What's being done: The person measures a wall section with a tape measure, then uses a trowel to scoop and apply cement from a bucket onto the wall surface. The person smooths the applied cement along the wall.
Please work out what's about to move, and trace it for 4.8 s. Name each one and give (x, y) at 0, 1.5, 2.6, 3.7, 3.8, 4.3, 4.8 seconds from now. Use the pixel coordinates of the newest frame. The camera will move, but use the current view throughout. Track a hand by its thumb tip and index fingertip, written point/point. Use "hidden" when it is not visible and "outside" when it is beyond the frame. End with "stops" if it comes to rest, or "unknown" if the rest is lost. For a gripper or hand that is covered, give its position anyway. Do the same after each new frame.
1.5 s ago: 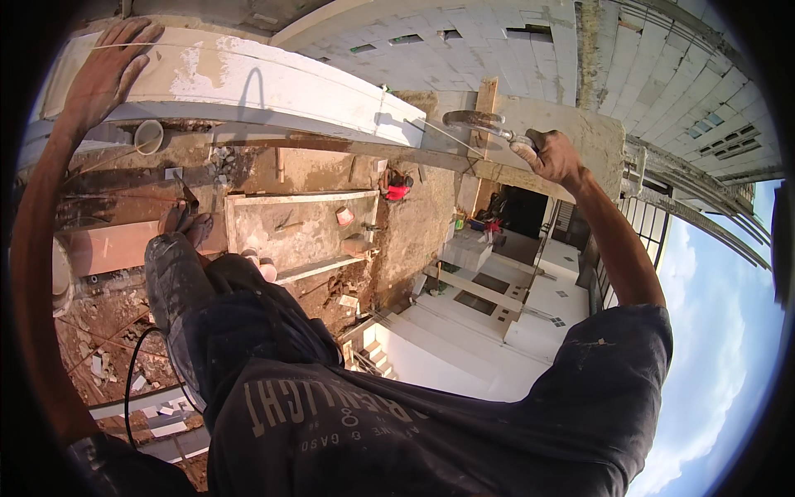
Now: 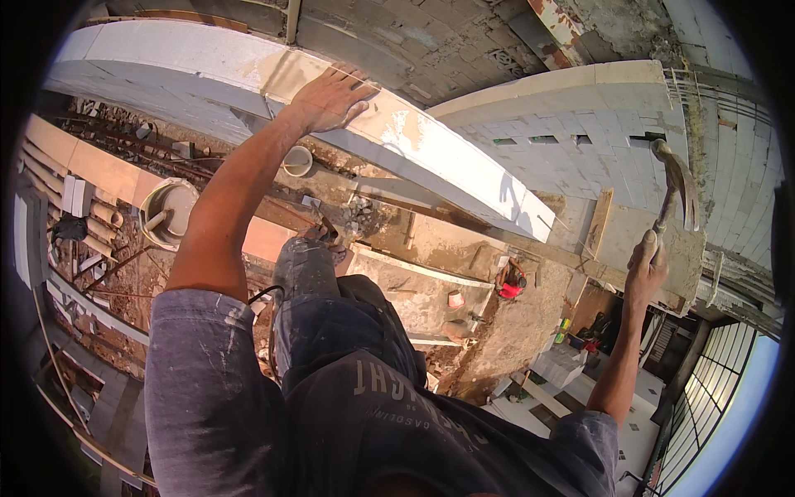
metal claw hammer: (668, 209) (211, 26) (150, 35) (176, 23) (176, 23) hidden hidden
trowel with wooden handle: (158, 220) (158, 220) (158, 220) (158, 220) (158, 220) (169, 220) (173, 203)
left hand: (361, 102)/(372, 83) (209, 247)/(211, 243) (195, 274)/(196, 270) (225, 290)/(222, 284) (224, 282)/(219, 277) (222, 262)/(219, 262) (226, 247)/(224, 248)
right hand: (649, 234)/(638, 251) (215, 39)/(218, 23) (152, 64)/(159, 38) (250, 213)/(255, 215) (217, 214)/(219, 220) (173, 214)/(177, 219) (195, 203)/(194, 199)

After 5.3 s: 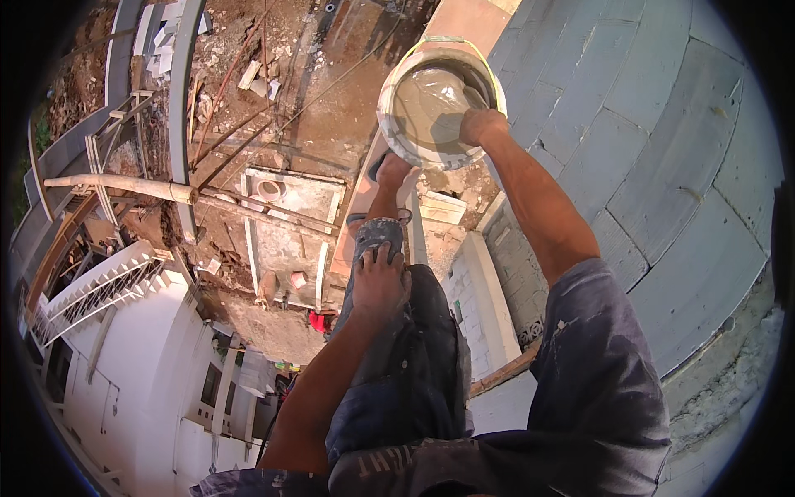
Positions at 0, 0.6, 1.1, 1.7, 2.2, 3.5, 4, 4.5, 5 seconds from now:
cement bucket with yellow handle: (441, 109) (441, 109) (441, 109) (442, 107) (453, 111) (476, 429) (463, 398) (472, 372) (492, 267)
trowel with wooden handle: (467, 124) (432, 102) (459, 132) (465, 145) (464, 154) (481, 451) (465, 461) (445, 478) (443, 464)
left hand: (405, 275)/(397, 255) (401, 271)/(394, 252) (404, 270)/(395, 254) (390, 124)/(368, 107) (389, 120)/(387, 118) (410, 423)/(415, 409) (402, 413)/(419, 390) (414, 393)/(445, 373) (386, 292)/(416, 262)
right hand: (473, 130)/(472, 130) (439, 95)/(438, 95) (457, 146)/(458, 143) (451, 161)/(452, 163) (430, 186)/(431, 186) (445, 428)/(446, 420) (427, 445)/(428, 431) (409, 465)/(405, 454) (453, 447)/(455, 440)

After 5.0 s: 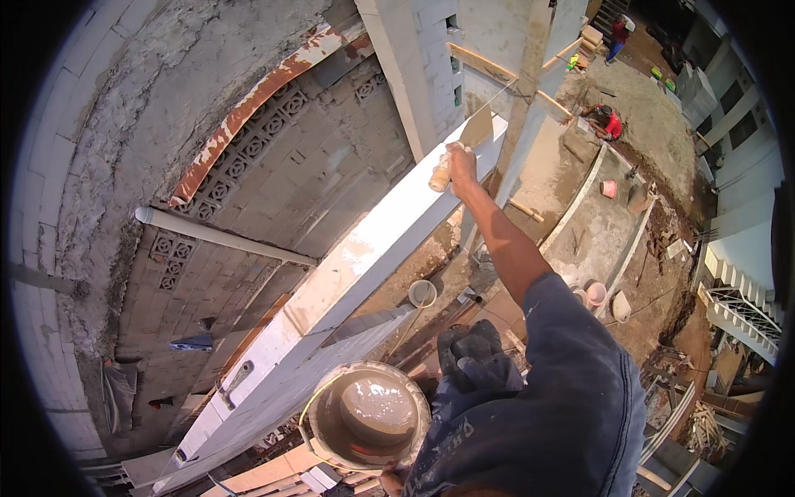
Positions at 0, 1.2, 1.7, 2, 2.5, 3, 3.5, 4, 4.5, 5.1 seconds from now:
cement bucket with yellow handle: (366, 416) (366, 436) (371, 411) (374, 383) (374, 382) (379, 389) (382, 403) (383, 417) (395, 432) (381, 419)
trowel with wooden handle: (467, 142) (496, 133) (494, 193) (426, 308) (376, 371) (398, 374) (467, 131) (405, 180) (455, 191) (383, 390)
left hand: (396, 457)/(388, 450) (394, 465)/(384, 457) (395, 457)/(380, 445) (397, 435)/(389, 430) (401, 429)/(390, 422) (404, 438)/(390, 431) (407, 451)/(391, 443) (418, 460)/(401, 454) (427, 479)/(421, 477) (415, 463)/(410, 456)
right hand: (449, 145)/(447, 147) (487, 170)/(501, 158) (503, 237)/(511, 220) (472, 325)/(457, 303) (421, 365)/(419, 355) (445, 357)/(448, 352) (504, 136)/(497, 125) (448, 174)/(439, 165) (477, 230)/(474, 214) (420, 384)/(409, 373)

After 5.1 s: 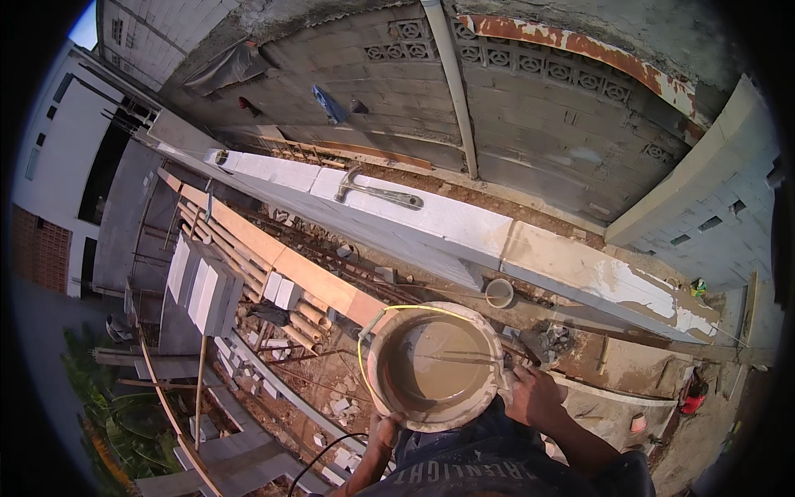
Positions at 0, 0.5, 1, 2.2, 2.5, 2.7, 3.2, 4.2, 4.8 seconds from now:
cement bucket with yellow handle: (435, 367) (454, 361) (443, 358) (436, 359) (444, 353) (452, 354) (450, 356) (443, 359) (446, 350)
trowel with wooden handle: (478, 360) (477, 382) (632, 334) (664, 292) (483, 351) (471, 362) (614, 305) (476, 346) (472, 367)
left hand: (401, 417)/(404, 407) (414, 409)/(415, 394) (408, 408)/(402, 384) (406, 413)/(400, 393) (413, 409)/(408, 392) (416, 407)/(411, 391) (414, 410)/(414, 396) (416, 413)/(412, 398) (413, 404)/(407, 383)
right hand: (507, 394)/(510, 377) (502, 407)/(512, 401) (645, 376)/(649, 363) (664, 334)/(672, 322) (508, 378)/(511, 371) (498, 383)/(503, 376) (632, 336)/(634, 335) (508, 367)/(513, 357) (502, 389)/(509, 388)

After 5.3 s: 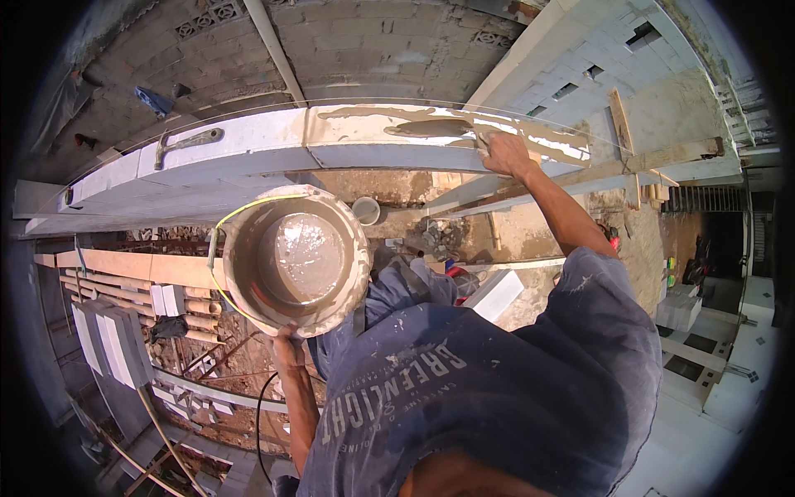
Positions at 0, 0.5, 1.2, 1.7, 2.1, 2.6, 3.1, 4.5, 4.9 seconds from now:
trowel with wooden handle: (447, 129) (374, 123) (302, 266) (346, 198) (337, 100) (304, 173) (300, 255) (277, 124) (296, 254)
left hand: (290, 328)/(276, 309) (293, 328)/(287, 317) (295, 322)/(285, 313) (299, 323)/(293, 310) (302, 331)/(298, 320) (302, 329)/(295, 319) (303, 322)/(298, 312) (303, 327)/(298, 317) (302, 316)/(294, 306)
right hand: (483, 155)/(490, 146) (414, 149)/(418, 143) (333, 272)/(334, 263) (385, 200)/(391, 206) (370, 115)/(378, 106) (353, 177)/(357, 161) (342, 258)/(356, 247) (322, 141)/(327, 130) (330, 258)/(333, 246)

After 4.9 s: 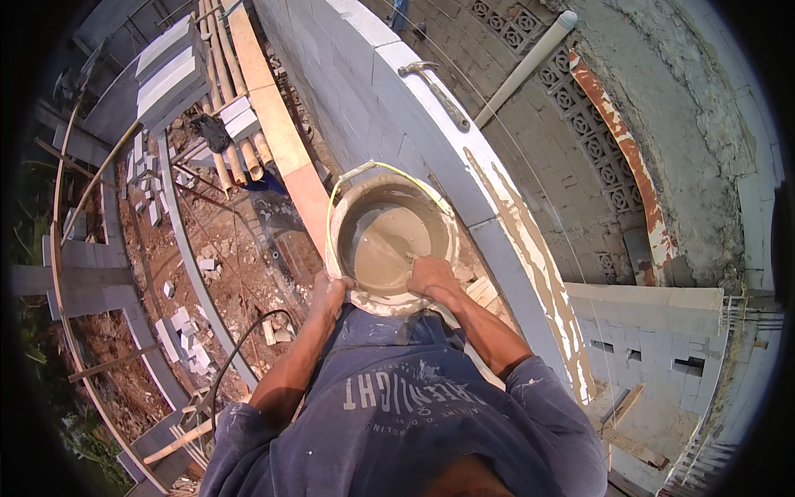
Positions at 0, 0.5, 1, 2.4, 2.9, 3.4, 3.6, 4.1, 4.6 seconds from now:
cement bucket with yellow handle: (391, 244) (392, 244) (373, 241) (371, 244) (345, 229) (362, 231) (378, 237) (405, 258) (402, 253)
trowel with wooden handle: (400, 248) (427, 262) (513, 187) (479, 178) (486, 239) (472, 262) (427, 242) (412, 280) (558, 305)
left hand: (352, 285)/(354, 272) (351, 282)/(353, 274) (335, 285)/(337, 274) (325, 283)/(326, 270) (304, 272)/(301, 250) (315, 268)/(317, 244) (330, 268)/(334, 247) (352, 283)/(355, 276) (353, 279)/(356, 267)
right hand: (417, 281)/(424, 277) (452, 295)/(450, 298) (522, 221)/(529, 217) (456, 212)/(474, 209) (464, 272)/(482, 270) (451, 308)/(466, 298) (426, 285)/(429, 279) (427, 314)/(435, 314) (554, 347)/(563, 341)

